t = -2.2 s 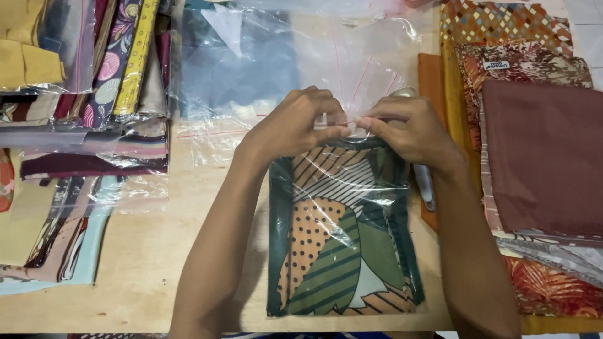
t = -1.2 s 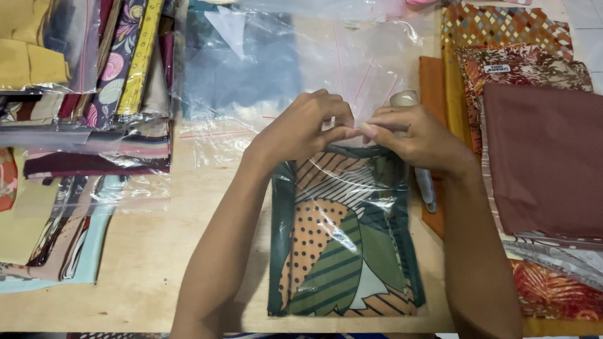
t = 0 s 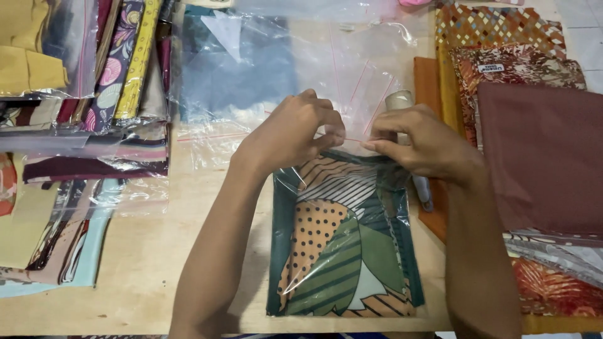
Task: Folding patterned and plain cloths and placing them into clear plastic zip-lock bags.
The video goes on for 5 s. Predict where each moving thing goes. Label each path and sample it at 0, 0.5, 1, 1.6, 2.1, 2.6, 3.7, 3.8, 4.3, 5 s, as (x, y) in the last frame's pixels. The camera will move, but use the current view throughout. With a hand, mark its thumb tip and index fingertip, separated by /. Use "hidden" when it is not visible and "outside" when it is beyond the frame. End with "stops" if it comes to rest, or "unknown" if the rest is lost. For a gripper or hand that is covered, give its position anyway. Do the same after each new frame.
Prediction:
left hand: (332, 141)/(337, 134) (340, 142)/(345, 131) (338, 140)/(338, 137) (326, 132)/(326, 129) (327, 127)/(324, 105) (319, 109)/(317, 111) (346, 122)/(341, 120) (342, 125)/(336, 118) (340, 117)/(337, 118) (343, 128)/(344, 125)
right hand: (372, 145)/(377, 151) (369, 142)/(374, 147) (359, 151)/(366, 153) (362, 144)/(365, 150) (365, 131)/(369, 137) (365, 138)/(374, 142) (355, 132)/(354, 130) (357, 129)/(360, 132) (354, 128)/(357, 132) (359, 136)/(369, 143)

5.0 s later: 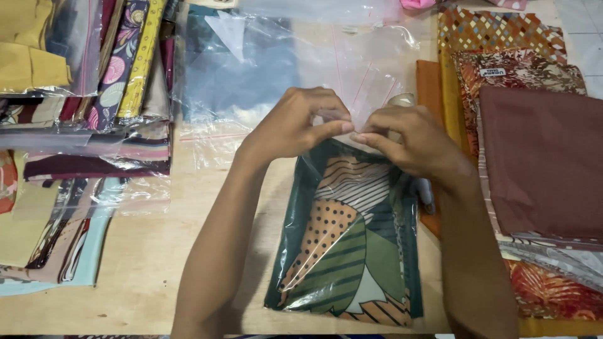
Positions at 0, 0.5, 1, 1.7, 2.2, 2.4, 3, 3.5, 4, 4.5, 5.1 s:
left hand: (346, 128)/(347, 126) (337, 130)/(335, 130) (328, 143)/(333, 135) (316, 128)/(317, 126) (340, 146)/(341, 139) (341, 141)/(342, 139) (349, 142)/(349, 139) (349, 141)/(351, 137) (345, 141)/(349, 134) (352, 143)/(351, 130) (354, 133)/(354, 132)
right hand: (362, 137)/(372, 144) (370, 136)/(379, 143) (349, 145)/(356, 149) (375, 144)/(371, 143) (370, 144)/(369, 149) (376, 147)/(372, 145) (376, 145)/(375, 140) (377, 146)/(378, 148) (373, 138)/(371, 139) (376, 131)/(379, 138) (366, 132)/(376, 146)

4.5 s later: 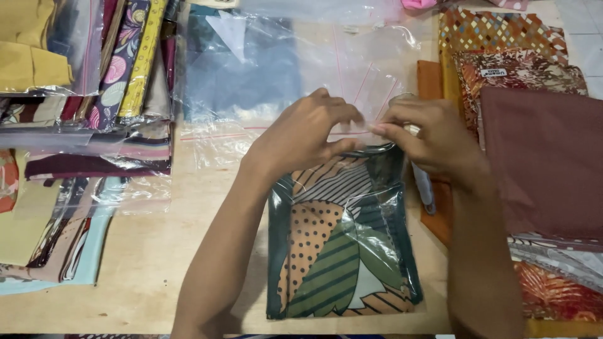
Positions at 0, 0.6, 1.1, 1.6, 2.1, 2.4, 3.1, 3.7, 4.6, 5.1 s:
zip-lock bag with green and orange leaf-print cloth: (341, 228) (340, 226) (344, 224) (354, 219) (357, 212) (363, 203) (341, 196) (337, 192) stops
left hand: (354, 141)/(353, 128) (356, 131)/(356, 131) (348, 131)/(343, 129) (338, 127)/(332, 127) (321, 119)/(319, 119) (319, 112)/(308, 115) (279, 93)/(259, 60) (329, 147)/(317, 113) (312, 208)/(283, 171) (289, 194)/(267, 190)
right hand: (378, 130)/(381, 136) (368, 130)/(379, 144) (382, 125)/(385, 122) (390, 132)/(401, 118) (424, 114)/(420, 117) (430, 98)/(426, 107) (364, 94)/(380, 62) (334, 128)/(340, 102) (359, 222)/(367, 189) (373, 225)/(404, 196)

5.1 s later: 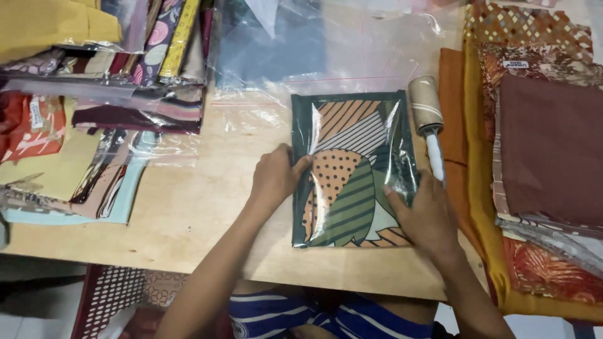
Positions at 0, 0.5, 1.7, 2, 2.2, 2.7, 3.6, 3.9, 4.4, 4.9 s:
zip-lock bag with green and orange leaf-print cloth: (352, 164) (297, 178) (83, 19) (91, 21) outside (52, 3) (41, 2) outside (101, 5) (101, 5)
left hand: (311, 161)/(291, 158) (256, 168)/(249, 157) (74, 69)/(78, 88) (68, 63)/(63, 79) outside (64, 16)/(26, 5) (108, 34)/(84, 10) (147, 44)/(124, 13) (313, 115)/(300, 87) (359, 121)/(356, 95)
right hand: (388, 194)/(419, 171) (351, 187)/(357, 188) (189, 37)/(192, 46) (216, 23)/(214, 26) (198, 26)/(201, 28) (174, 38)/(174, 42) (167, 53)/(168, 57) (219, 72)/(213, 73) (380, 133)/(377, 126) (525, 206)/(511, 186)

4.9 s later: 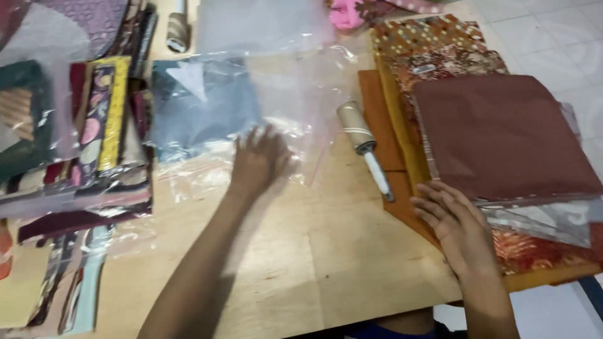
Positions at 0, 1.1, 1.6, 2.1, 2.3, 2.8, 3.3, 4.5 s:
plain reddish-brown folded cloth: (504, 137) (482, 148) (459, 194) (462, 200) (474, 199) (448, 168) (290, 209) (288, 207)
left hand: (288, 156)/(277, 134) (463, 212)/(473, 210) (460, 258)/(433, 239) (440, 143)/(425, 132) (434, 143)/(427, 130) (370, 92)/(372, 79) (223, 219)/(210, 200) (306, 280)/(305, 269)
right hand: (447, 199)/(434, 182) (580, 214)/outside (545, 209)/(543, 218) (555, 220)/(548, 213) (586, 210)/(570, 202) outside/(597, 127) (343, 164)/(351, 146) (336, 292)/(333, 267)

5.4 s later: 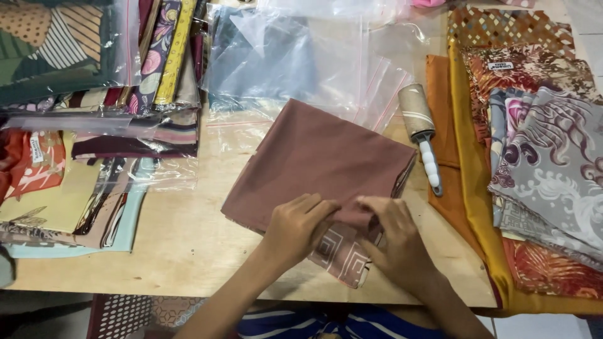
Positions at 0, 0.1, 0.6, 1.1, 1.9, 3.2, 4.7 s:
plain reddish-brown folded cloth: (316, 171) (318, 168) (321, 177) (319, 164) (313, 153) (315, 141) (346, 79)
left hand: (335, 213)/(336, 206) (328, 212)/(333, 197) (336, 245)/(342, 229) (310, 209)/(321, 192) (298, 177)/(302, 172) (283, 130)/(278, 128) outside
right hand: (358, 241)/(359, 201) (376, 224)/(373, 183) (383, 210)/(368, 198) (377, 205)/(376, 189) (360, 209)/(381, 181) (380, 152)/(393, 136) (469, 31)/(436, 17)

